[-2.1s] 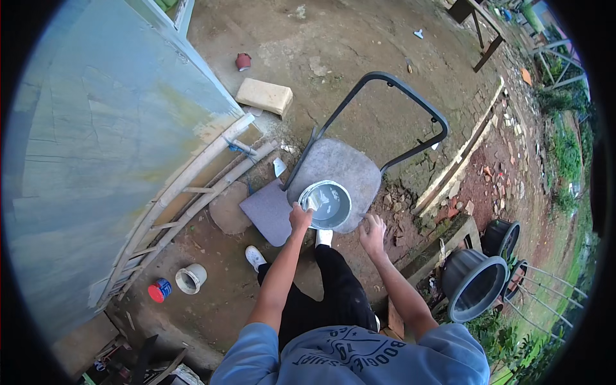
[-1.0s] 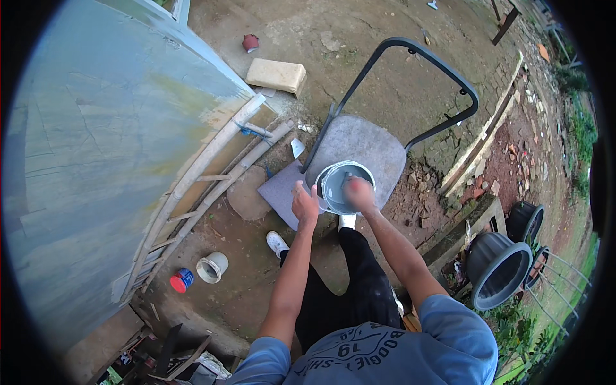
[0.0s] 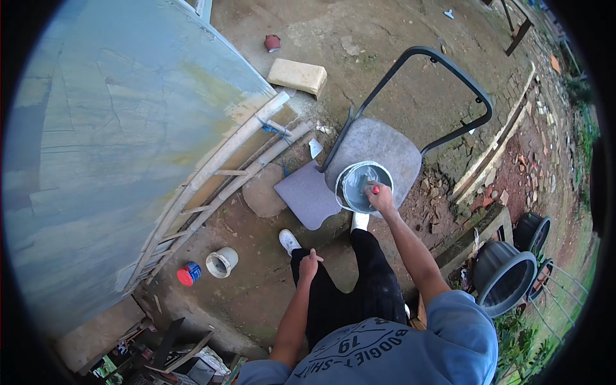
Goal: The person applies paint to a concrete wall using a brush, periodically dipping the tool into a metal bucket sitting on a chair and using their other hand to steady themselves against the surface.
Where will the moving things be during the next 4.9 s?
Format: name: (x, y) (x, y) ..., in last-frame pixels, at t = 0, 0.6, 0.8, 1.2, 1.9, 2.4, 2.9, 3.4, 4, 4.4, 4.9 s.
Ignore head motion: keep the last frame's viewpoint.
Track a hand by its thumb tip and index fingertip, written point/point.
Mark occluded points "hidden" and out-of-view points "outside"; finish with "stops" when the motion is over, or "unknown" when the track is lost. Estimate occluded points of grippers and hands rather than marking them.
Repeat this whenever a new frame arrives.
paintbrush with red-tipped handle: (372, 185) (387, 185) (396, 180) (409, 185) (169, 60) (146, 68) (40, 74) (34, 89) hidden (105, 119) hidden
left hand: (316, 251)/(320, 257) (287, 267)/(284, 264) (271, 269)/(272, 267) (185, 243)/(186, 240) (40, 143)/(29, 144) (41, 129)/(29, 133) (39, 136)/(27, 140) stops
right hand: (367, 189)/(369, 182) (389, 183)/(386, 181) (401, 179)/(397, 175) (429, 193)/(422, 182) (179, 50)/(192, 24) (149, 59)/(159, 48) unknown

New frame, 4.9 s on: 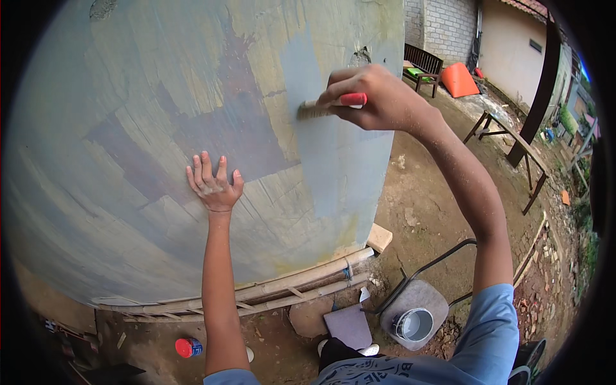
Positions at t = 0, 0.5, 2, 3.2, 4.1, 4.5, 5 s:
paintbrush with red-tipped handle: (327, 105) (319, 93) (324, 196) (356, 135) outside (360, 218) outside
right hand: (341, 107)/(326, 105) (333, 127)/(317, 118) (333, 218)/(325, 213) (366, 159)/(360, 157) outside (370, 227)/(366, 226) (407, 7)/(403, 3)

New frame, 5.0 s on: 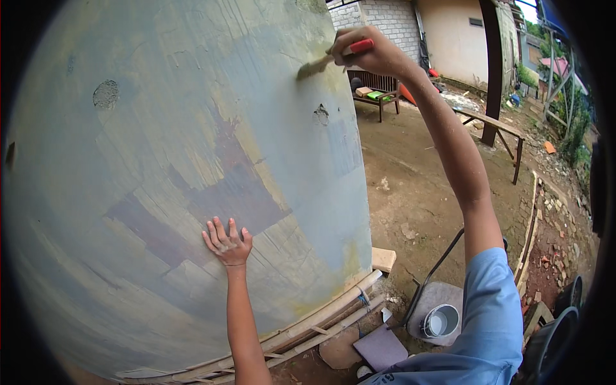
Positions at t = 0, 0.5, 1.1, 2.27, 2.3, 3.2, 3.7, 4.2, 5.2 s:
paintbrush with red-tipped handle: (330, 59) (369, 203) (347, 7) (335, 29) (337, 5) (376, 173) (380, 226) (376, 194) (355, 97)
right hand: (343, 64)/(339, 62) (384, 210)/(379, 210) (360, 24)/(356, 22) (347, 35)/(342, 31) (346, 23)/(342, 19) outside (387, 225)/(382, 225) (356, 19)/(350, 17) (366, 101)/(361, 99)

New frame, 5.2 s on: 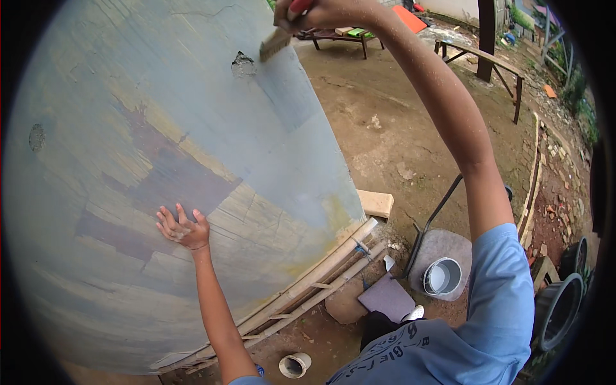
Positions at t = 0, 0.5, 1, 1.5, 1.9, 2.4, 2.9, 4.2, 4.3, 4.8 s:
paintbrush with red-tipped handle: (284, 31) (333, 142) (355, 192) (355, 84) (359, 198) (351, 185) hidden outside (190, 4) (328, 204)
left hand: (192, 209)/(178, 202) (193, 210)/(178, 203) (194, 210)/(178, 203) (195, 208)/(178, 202) (193, 211)/(174, 205) (195, 210)/(179, 204) (197, 205)/(183, 198) (204, 206)/(187, 199) stops
right hand: (301, 32)/(293, 31) (350, 160)/(346, 157) (368, 195)/(360, 196) (338, 76)/(331, 74) (372, 211)/(370, 210) (365, 187)/(361, 188) outside outside unknown

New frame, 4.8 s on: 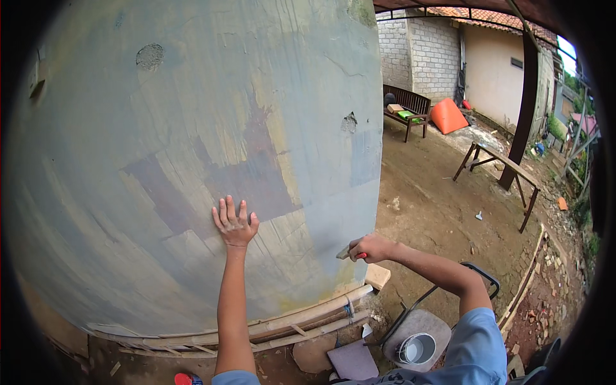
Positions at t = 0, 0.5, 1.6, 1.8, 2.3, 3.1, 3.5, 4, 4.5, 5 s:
paintbrush with red-tipped handle: (351, 252) (318, 9) (325, 180) (306, 56) (313, 174) (305, 215) (315, 250) (322, 279) (282, 128) (317, 134)
right hand: (361, 249)/(358, 251) (336, 4)/(332, 8) (337, 180)/(330, 182) (321, 48)/(313, 50) (323, 196)/(318, 198) (321, 215)/(312, 217) (282, 31)/(266, 30) (329, 290)/(326, 290) (300, 122)/(292, 123) (333, 160)/(323, 161)

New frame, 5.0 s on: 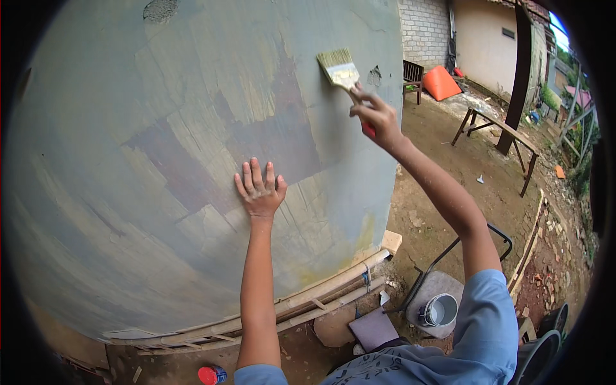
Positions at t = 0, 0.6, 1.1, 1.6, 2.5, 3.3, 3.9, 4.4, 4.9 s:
paintbrush with red-tipped handle: (348, 87) (359, 216) (368, 221) (375, 226) (364, 270) (367, 233) (373, 237) (371, 237) (374, 251)
left hand: (279, 175)/(272, 161) (284, 174)/(276, 160) (283, 170)/(275, 157) (279, 176)/(271, 161) (265, 176)/(252, 160) stops
right hand: (367, 113)/(357, 113) (375, 217)/(368, 220) outside (384, 241)/(382, 240) (362, 270)/(366, 268) (376, 242)/(377, 240) (379, 241)/(381, 240) (381, 241)/(382, 240) (376, 255)/(378, 254)

